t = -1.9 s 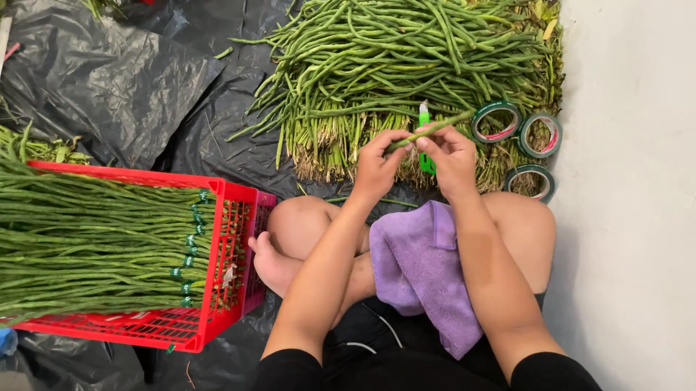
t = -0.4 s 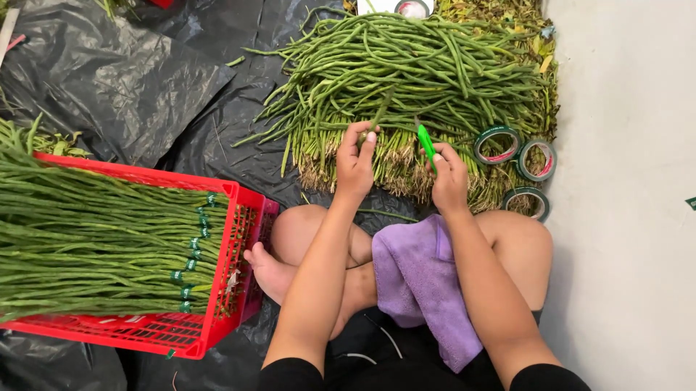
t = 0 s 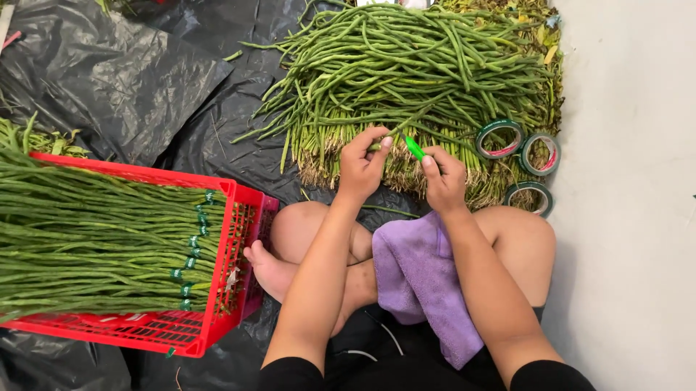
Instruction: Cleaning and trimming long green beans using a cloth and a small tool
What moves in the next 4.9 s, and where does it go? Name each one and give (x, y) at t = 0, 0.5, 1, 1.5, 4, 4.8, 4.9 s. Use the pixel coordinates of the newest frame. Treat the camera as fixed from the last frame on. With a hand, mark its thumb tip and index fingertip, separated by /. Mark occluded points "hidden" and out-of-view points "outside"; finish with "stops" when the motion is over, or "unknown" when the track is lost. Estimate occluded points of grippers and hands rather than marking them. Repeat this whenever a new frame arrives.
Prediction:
left hand: (389, 139)/(392, 136) (391, 141)/(396, 139) (387, 137)/(394, 136) (388, 138)/(395, 138) (374, 142)/(384, 143) (389, 146)/(394, 144) (389, 145)/(394, 145)

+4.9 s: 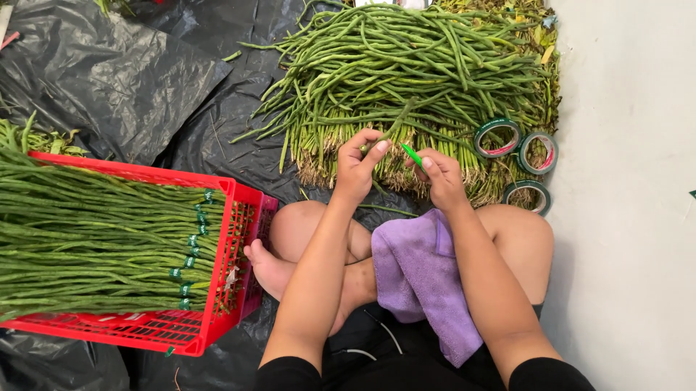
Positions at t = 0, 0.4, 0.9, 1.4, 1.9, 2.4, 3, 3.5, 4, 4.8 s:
short green bean piece: (389, 129) (389, 122) (395, 126) (398, 125) (366, 130) (370, 154) (394, 158) (392, 154) (394, 154) (396, 144)
green utility knife: (414, 156) (412, 156) (411, 153) (411, 153) (412, 152) (428, 131) (423, 164) stops
left hand: (387, 143)/(391, 143) (376, 140)/(378, 136) (380, 139)/(382, 137) (382, 138)/(387, 136) (372, 135)/(374, 134) (376, 139)/(378, 136) (396, 154)/(402, 153) (389, 151)/(395, 150) (387, 151)/(393, 144) (388, 149)/(389, 137)
right hand: (424, 158)/(406, 165) (421, 158)/(404, 164) (420, 155)/(404, 164) (421, 154)/(405, 166) (422, 155)/(407, 165) (423, 146)/(440, 127) (405, 160)/(405, 152) (407, 163)/(409, 166) (420, 161)/(417, 167) (406, 153)/(418, 134)

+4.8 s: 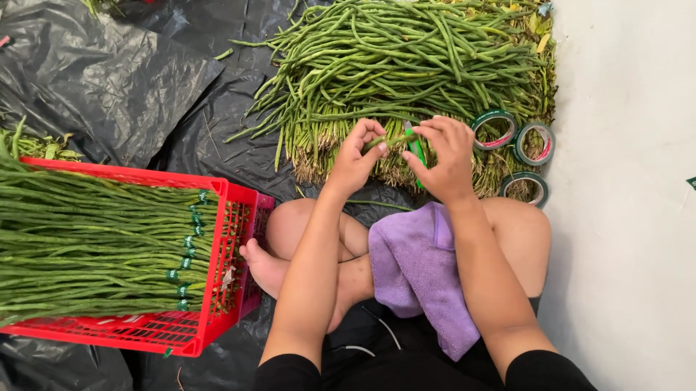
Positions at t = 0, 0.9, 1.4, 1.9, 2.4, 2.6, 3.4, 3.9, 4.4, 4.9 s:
short green bean piece: (391, 141) (319, 127) (337, 137) (391, 151) (399, 165) (403, 165) (381, 149) (367, 139) (374, 146) (354, 143)
purple cloth: (424, 274) (424, 274) (433, 285) (423, 269) (402, 212) (403, 212) (392, 251) (400, 318) stops
left hand: (384, 146)/(385, 134) (323, 124)/(327, 122) (344, 132)/(350, 134) (395, 153)/(400, 156) (408, 169)/(418, 167) (409, 171)/(418, 169) (366, 142)/(374, 139) (368, 138)/(371, 137) (368, 143)/(373, 137) (351, 138)/(350, 131)
right hand: (401, 150)/(412, 130) (480, 36)/(518, 27) (418, 247)/(429, 218) (442, 210)/(439, 212) (448, 165)/(446, 135) (444, 171)/(444, 137) (394, 222)/(367, 215) (364, 267)/(349, 258) (371, 219)/(363, 209) (379, 215)/(371, 205)

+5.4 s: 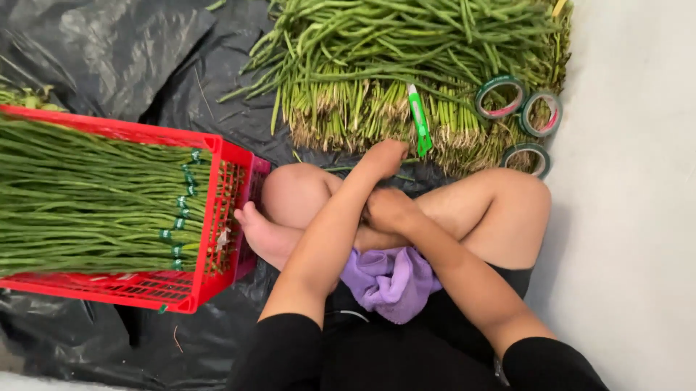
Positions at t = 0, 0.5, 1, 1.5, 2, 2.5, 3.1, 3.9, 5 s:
short green bean piece: (409, 160) (398, 180) (415, 122) (422, 129) (418, 128) (394, 153) (383, 162) (390, 132) (434, 116)
purple cloth: (389, 281) (389, 281) (389, 281) (389, 281) (389, 281) (389, 281) (389, 281) (388, 295) (392, 219)
long thin green bean: (346, 168) (346, 168) (390, 163) (377, 170) (400, 136) (369, 153) (337, 168) stops
left hand: (399, 163)/(399, 161) (390, 170)/(387, 171) (405, 135)/(413, 123) (407, 140)/(417, 127) (400, 137)/(407, 130) (379, 153)/(380, 153) (375, 158)/(373, 157) (374, 131)/(376, 130) (409, 127)/(420, 131)
right hand: (361, 214)/(375, 208) (372, 215)/(380, 216) (429, 139)/(435, 120) (428, 127)/(423, 112) (434, 122)/(431, 117) (406, 161)/(408, 148) (405, 158)/(409, 146) (367, 277)/(359, 264) (411, 164)/(405, 146)

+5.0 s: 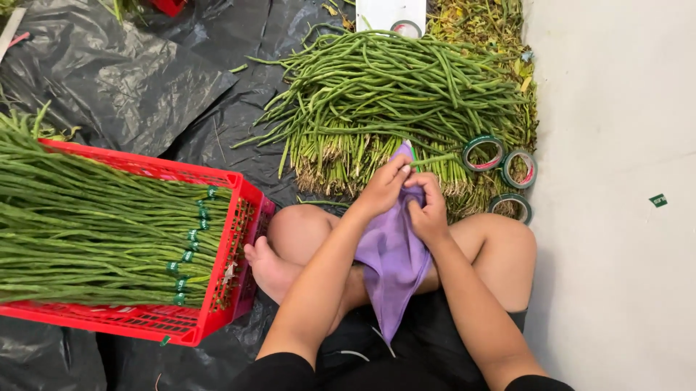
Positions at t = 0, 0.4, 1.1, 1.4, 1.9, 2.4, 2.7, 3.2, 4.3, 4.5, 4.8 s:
short green bean piece: (428, 161) (431, 163) (447, 179) (436, 157) (428, 186) (439, 191) (442, 175) hidden (399, 164) (395, 161) (398, 152)
purple cloth: (394, 248) (399, 249) (417, 207) (439, 189) (437, 198) (449, 196) (449, 193) (425, 199) (409, 198) stops
left hand: (407, 169)/(417, 173) (408, 168)/(415, 171) (427, 183)/(431, 180) (418, 173)/(428, 171) (429, 193)/(428, 191) (430, 198)/(426, 196) (424, 190)/(419, 188) (426, 196)/(421, 193) (400, 158)/(404, 162) (382, 148)/(388, 150) (401, 154)/(408, 152)
right hand: (409, 201)/(404, 184) (428, 179)/(427, 175) (455, 168)/(448, 165) (451, 174)/(452, 156) (451, 176)/(445, 173) (475, 166)/(470, 173) (469, 172)/(463, 170) (439, 176)/(430, 175) (417, 185)/(411, 181) (416, 187)/(410, 185) (421, 183)/(414, 181)

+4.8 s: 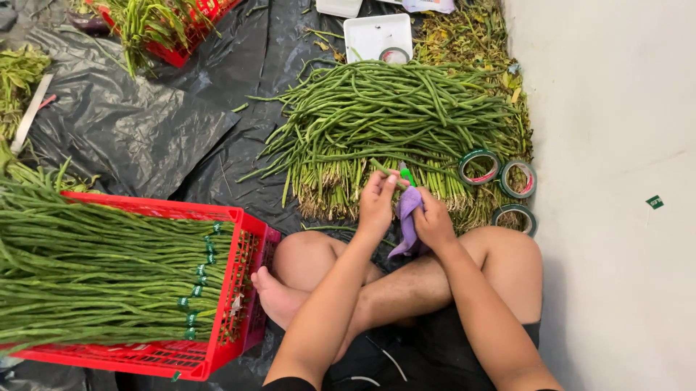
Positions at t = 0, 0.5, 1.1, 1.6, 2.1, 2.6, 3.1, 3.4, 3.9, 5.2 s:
short green bean piece: (388, 174) (339, 164) (373, 181) (392, 220) (390, 232) (387, 241) (401, 227) (396, 199) (398, 206) (408, 203)
purple cloth: (408, 219) (404, 238) (387, 308) (381, 315) (376, 335) (382, 328) stops
left hand: (392, 175)/(399, 173) (334, 158)/(343, 152) (380, 183)/(380, 173) (376, 221)/(381, 220) (378, 231)/(375, 235) (374, 231)/(371, 235) (384, 226)/(381, 229) (392, 208)/(382, 206) (392, 213)/(385, 208) (403, 207)/(408, 207)
right hand: (414, 201)/(407, 200) (430, 214)/(417, 215) (379, 354)/(361, 345) (358, 371)/(339, 364) (344, 303)/(354, 271) (359, 272)/(361, 248) (432, 202)/(436, 191) (430, 201)/(444, 183) (407, 205)/(407, 197) (419, 201)/(417, 196)

